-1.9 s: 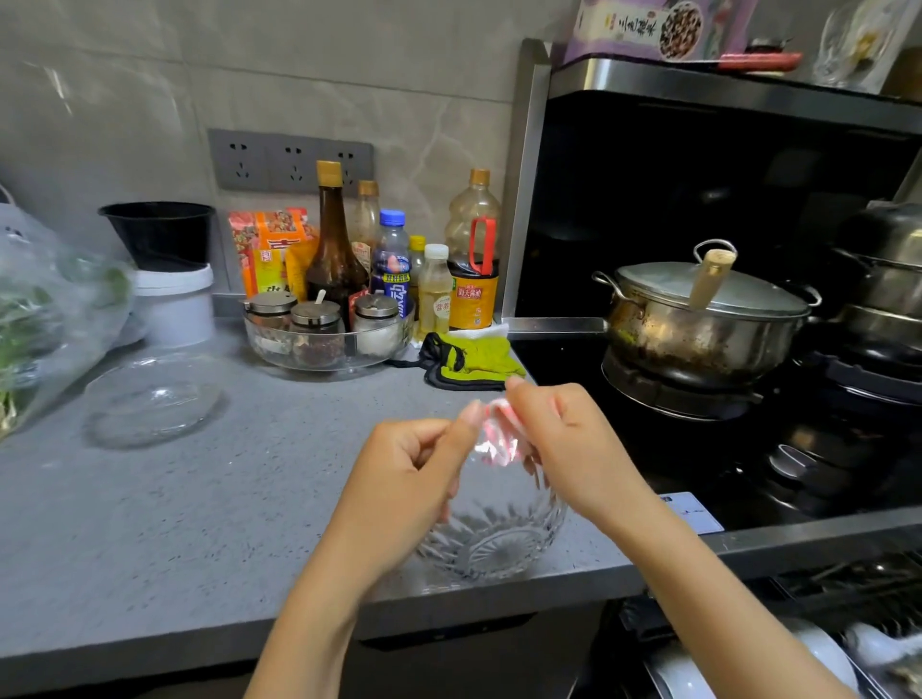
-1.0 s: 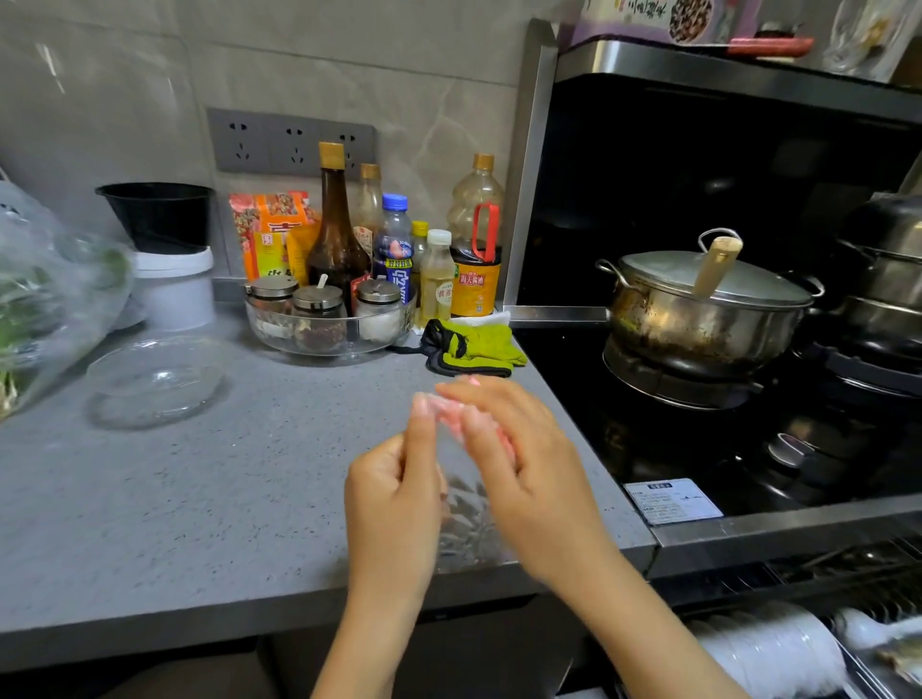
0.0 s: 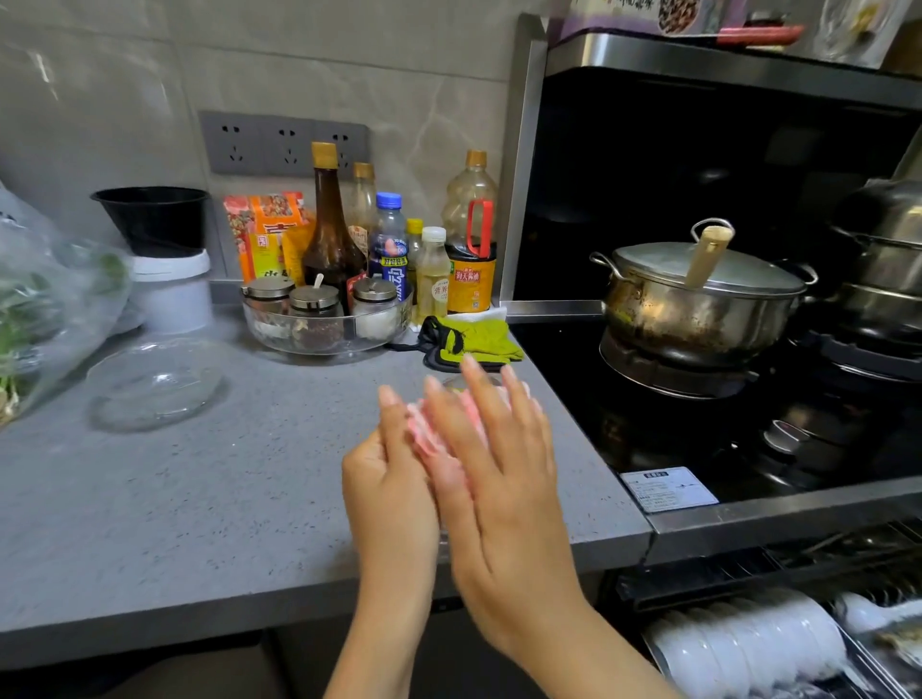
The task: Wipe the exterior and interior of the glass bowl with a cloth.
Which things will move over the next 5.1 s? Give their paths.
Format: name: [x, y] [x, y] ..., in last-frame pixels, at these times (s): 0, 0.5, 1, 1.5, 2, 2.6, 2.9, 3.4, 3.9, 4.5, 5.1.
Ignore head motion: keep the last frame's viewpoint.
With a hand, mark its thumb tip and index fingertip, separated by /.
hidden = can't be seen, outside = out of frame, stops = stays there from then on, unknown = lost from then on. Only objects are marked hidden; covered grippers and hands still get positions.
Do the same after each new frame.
patterned cut-glass bowl: [454, 476] [457, 491] [482, 479] [458, 477] [457, 486] [487, 499] [480, 488] [463, 482] [481, 465] [478, 449] [457, 467]
pink and white striped cloth: [444, 425] [451, 422] [539, 441] [451, 428] [447, 434] [543, 427] [505, 411] [473, 425] [554, 451] [534, 476] [480, 507]
left hand: [392, 388]/[461, 440] [404, 388]/[460, 468] [452, 384]/[431, 459] [401, 384]/[446, 459] [388, 393]/[449, 462] [457, 386]/[448, 469] [430, 384]/[428, 475] [405, 383]/[460, 457] [415, 355]/[437, 427] [473, 396]/[456, 364] [420, 442]/[426, 398]
right hand: [448, 449]/[423, 377] [441, 414]/[414, 386] [518, 375]/[537, 450] [454, 445]/[430, 384] [445, 434]/[414, 394] [507, 385]/[526, 468] [522, 409]/[469, 383] [466, 438]/[433, 382] [551, 396]/[508, 395] [552, 426]/[535, 491] [464, 551]/[437, 491]

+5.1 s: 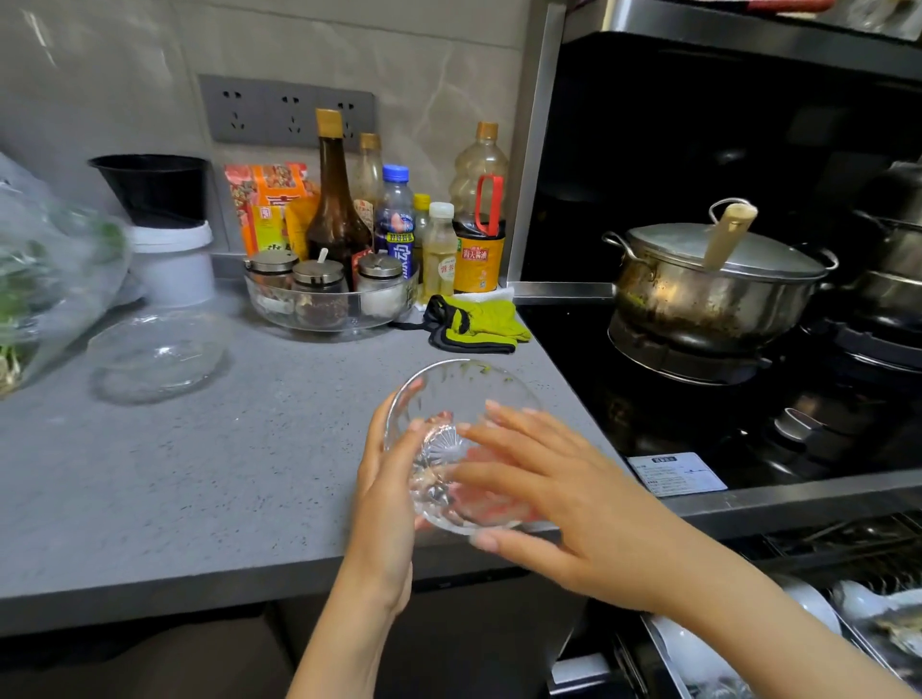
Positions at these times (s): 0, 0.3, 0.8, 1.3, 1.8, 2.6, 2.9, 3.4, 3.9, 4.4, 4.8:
patterned cut-glass bowl: [464, 447] [472, 446] [482, 438] [469, 438] [470, 438] [465, 447] [487, 427] [483, 422] [482, 425] [479, 440] [499, 502]
pink and white striped cloth: [487, 487] [467, 480] [466, 474] [460, 475] [476, 466] [464, 476] [463, 469] [459, 462] [463, 463] [471, 476] [503, 453]
left hand: [427, 420]/[433, 376] [421, 420]/[429, 377] [434, 408]/[453, 385] [411, 395]/[447, 373] [422, 401]/[442, 376] [417, 397]/[444, 380] [459, 408]/[459, 377] [454, 395]/[460, 370] [426, 394]/[456, 370] [431, 403]/[440, 361] [473, 429]/[498, 420]
right hand: [471, 532]/[443, 471] [449, 558]/[412, 476] [461, 521]/[425, 481] [462, 492]/[434, 479] [478, 507]/[453, 476] [461, 499]/[438, 483] [454, 500]/[426, 462] [449, 494]/[423, 459] [457, 491]/[437, 463] [457, 516]/[451, 479] [519, 554]/[503, 452]

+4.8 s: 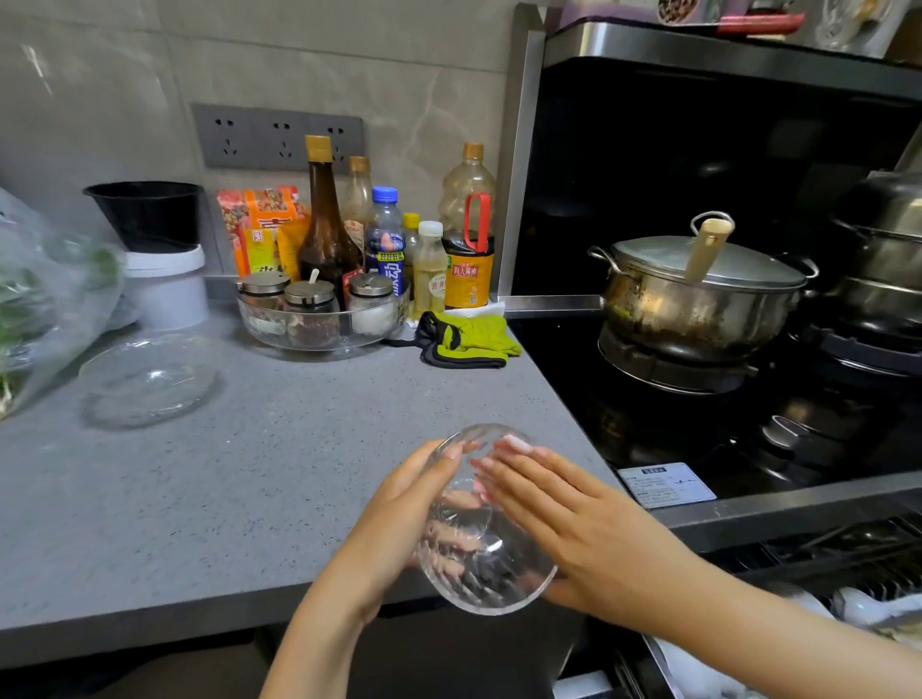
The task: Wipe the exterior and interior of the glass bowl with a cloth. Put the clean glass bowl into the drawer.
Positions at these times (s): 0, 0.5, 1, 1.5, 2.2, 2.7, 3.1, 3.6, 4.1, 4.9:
patterned cut-glass bowl: [487, 519] [483, 474] [482, 466] [463, 433] [461, 422] [436, 432] [440, 418] [447, 411] [476, 434] [729, 525]
pink and white striped cloth: [493, 468] [490, 455] [489, 450] [503, 472] [543, 439] [462, 395] [475, 396] [483, 421] [550, 402] [573, 477]
left hand: [460, 446]/[485, 436] [433, 429]/[462, 405] [433, 423]/[464, 397] [379, 366]/[443, 363] [400, 418]/[430, 398] [406, 401]/[431, 399] [405, 390]/[431, 390] [413, 383]/[430, 397] [423, 398]/[453, 396] [667, 476]/[683, 473]
right hand: [510, 571]/[492, 467] [433, 564]/[480, 456] [464, 563]/[485, 443] [459, 508]/[461, 495] [522, 411]/[489, 408] [469, 435]/[455, 355] [486, 439]/[474, 365] [480, 481]/[473, 391] [563, 394]/[533, 369] [795, 543]/[701, 501]

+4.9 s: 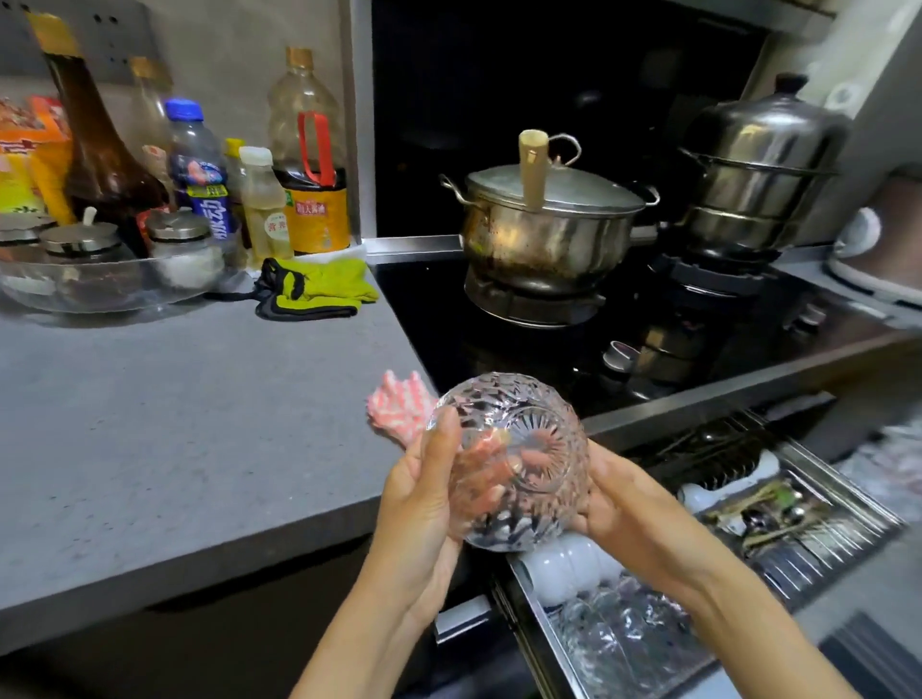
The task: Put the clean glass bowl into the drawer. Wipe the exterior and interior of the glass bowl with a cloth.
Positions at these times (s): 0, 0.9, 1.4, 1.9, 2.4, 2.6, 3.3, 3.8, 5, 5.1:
patterned cut-glass bowl: [507, 461] [731, 547] [706, 583] [687, 596] [702, 586] [702, 586] hidden hidden hidden hidden
pink and white striped cloth: [402, 406] [402, 406] [402, 406] [402, 406] [402, 406] [402, 406] [402, 406] [404, 410] outside outside
left hand: [462, 416]/[493, 410] [664, 628]/[616, 541] [649, 622]/[603, 553] [646, 619]/[603, 552] [642, 610]/[602, 557] [656, 569]/[647, 539] [370, 451]/[389, 430] [276, 446]/[308, 421] outside outside
right hand: [577, 469]/[521, 435] [729, 535]/[718, 516] [695, 561]/[678, 551] [683, 585]/[674, 581] [701, 555]/[696, 552] [711, 548]/[701, 537] [464, 454]/[451, 418] [377, 437]/[395, 404] outside outside

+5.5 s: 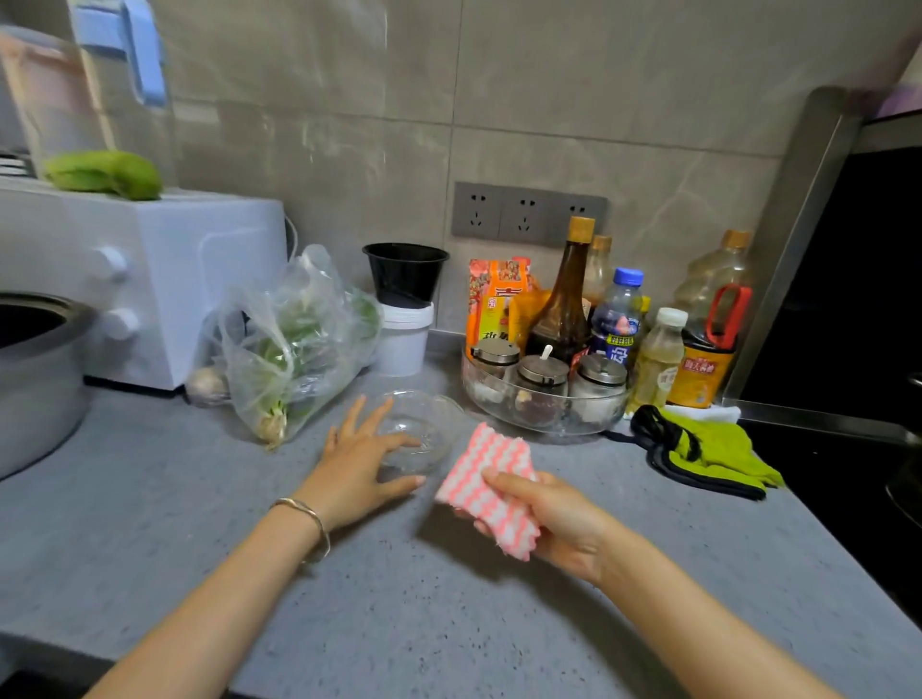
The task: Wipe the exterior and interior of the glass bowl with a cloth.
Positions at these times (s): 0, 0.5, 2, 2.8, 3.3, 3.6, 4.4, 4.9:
pink and white striped cloth: [493, 487] [537, 500] [877, 556] [908, 595] outside outside [914, 634] outside
smooth clear glass bowl: [411, 429] [432, 434] [902, 595] outside outside outside outside outside
left hand: [433, 480]/[423, 439] [438, 455]/[430, 453] [842, 492]/[909, 578] outside outside [866, 555]/outside [900, 588]/outside outside
right hand: [476, 479]/[465, 485] [524, 487]/[506, 495] outside/[881, 439] outside/[843, 515] outside outside outside/[866, 528] outside

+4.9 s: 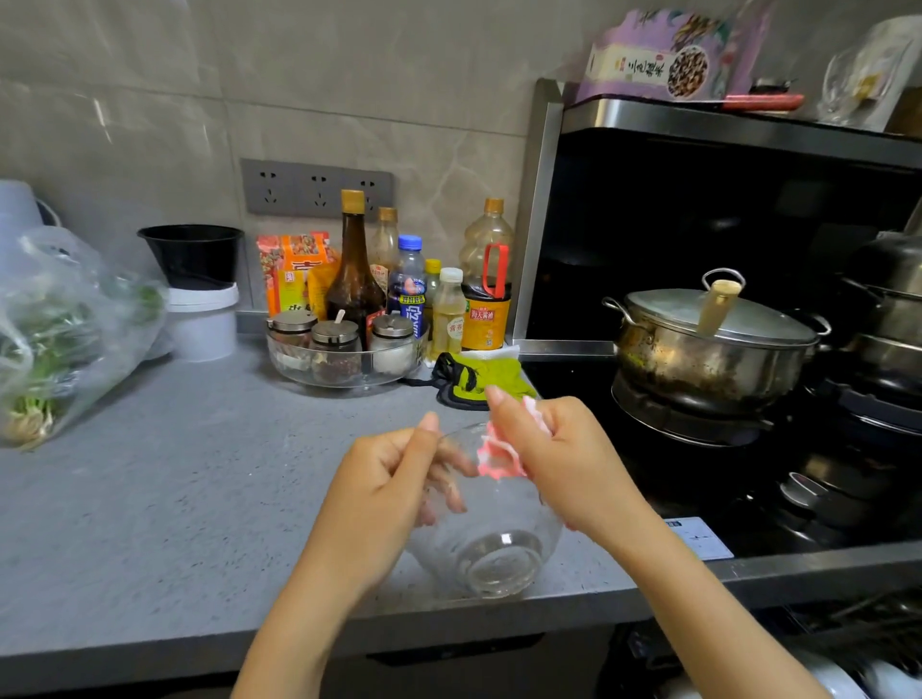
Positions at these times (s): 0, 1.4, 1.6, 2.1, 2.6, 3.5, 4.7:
pink and white striped cloth: [511, 444] [543, 463] [534, 454] [469, 476] [461, 470] [526, 482] [555, 498]
smooth clear glass bowl: [487, 516] [478, 514] [495, 520] [452, 490] [464, 506] [489, 537] [486, 529]
left hand: [437, 412]/[475, 476] [381, 423]/[415, 525] [436, 410]/[470, 492] [409, 395]/[456, 484] [414, 408]/[492, 462] [457, 415]/[452, 523] [447, 443]/[413, 522]
right hand: [489, 385]/[524, 474] [525, 390]/[540, 485] [509, 386]/[535, 481] [464, 454]/[439, 388] [449, 450]/[429, 387] [515, 404]/[515, 501] [543, 407]/[538, 513]

